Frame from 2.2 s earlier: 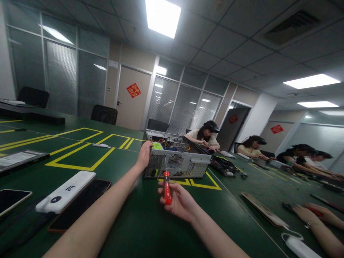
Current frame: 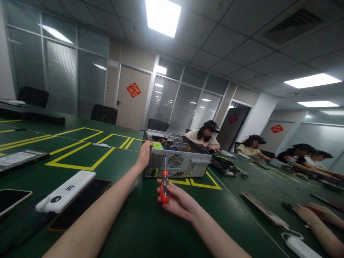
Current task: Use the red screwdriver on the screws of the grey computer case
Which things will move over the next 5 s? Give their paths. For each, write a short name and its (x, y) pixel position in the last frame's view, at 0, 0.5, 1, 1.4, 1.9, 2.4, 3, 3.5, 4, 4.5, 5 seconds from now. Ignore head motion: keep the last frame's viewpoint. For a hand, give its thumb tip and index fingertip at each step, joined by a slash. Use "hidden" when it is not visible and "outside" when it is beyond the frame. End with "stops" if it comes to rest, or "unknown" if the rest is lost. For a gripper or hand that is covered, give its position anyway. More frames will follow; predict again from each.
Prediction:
right hand: (166, 185)/(160, 180) (167, 182)/(162, 182) (167, 182)/(162, 182) (166, 184)/(162, 184) (166, 183)/(162, 184) (167, 183)/(164, 186) (165, 193)/(163, 186) (166, 188)/(163, 186) (166, 190)/(163, 186) (167, 186)/(163, 185) (166, 187)/(159, 181)

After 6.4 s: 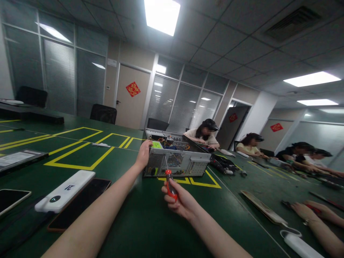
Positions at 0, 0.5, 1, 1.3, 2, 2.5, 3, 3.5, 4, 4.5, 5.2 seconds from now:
red and black screwdriver: (170, 183) (162, 184) (167, 182) (168, 182) (169, 184) (173, 185) (173, 186) (174, 186) (174, 186) (174, 186) (171, 188)
right hand: (169, 178)/(166, 184) (164, 191)/(159, 181) (167, 181)/(162, 177) (170, 181)/(164, 178) (171, 182)/(163, 179) (171, 178)/(171, 184) (173, 177)/(169, 182) (174, 176)/(169, 181) (173, 176)/(169, 181) (173, 176)/(168, 179) (172, 178)/(166, 182)

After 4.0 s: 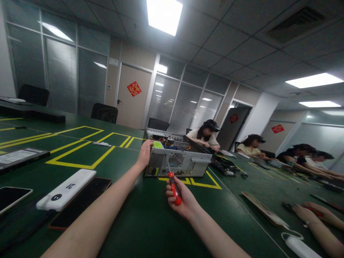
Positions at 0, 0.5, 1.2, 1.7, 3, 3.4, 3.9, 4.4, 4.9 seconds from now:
red and black screwdriver: (174, 186) (174, 186) (171, 189) (174, 187) (169, 185) (174, 185) (165, 185) (171, 184) (164, 185)
right hand: (174, 176)/(169, 181) (174, 176)/(169, 180) (172, 178)/(167, 182) (172, 178)/(171, 184) (169, 179)/(165, 179) (171, 176)/(169, 178) (166, 183)/(163, 178) (171, 176)/(165, 181) (166, 190)/(161, 179)

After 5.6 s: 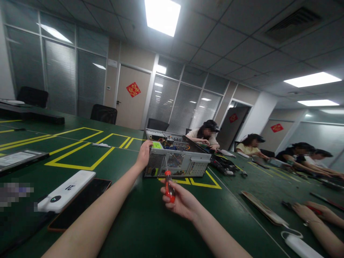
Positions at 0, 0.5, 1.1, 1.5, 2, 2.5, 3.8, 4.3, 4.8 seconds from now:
right hand: (169, 181)/(163, 181) (162, 188)/(162, 184) (173, 178)/(170, 179) (174, 179)/(167, 177) (173, 179)/(167, 179) (170, 182)/(165, 184) (170, 178)/(167, 186) stops

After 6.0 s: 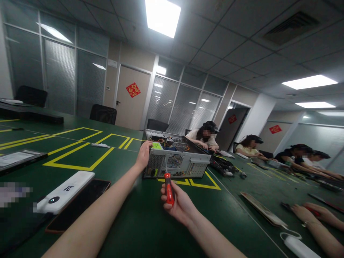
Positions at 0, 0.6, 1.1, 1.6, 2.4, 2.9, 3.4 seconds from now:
right hand: (170, 180)/(164, 185) (171, 178)/(168, 184) (167, 181)/(162, 180) (170, 181)/(162, 179) (168, 183)/(164, 183) (166, 190)/(159, 181) (166, 187)/(165, 186)

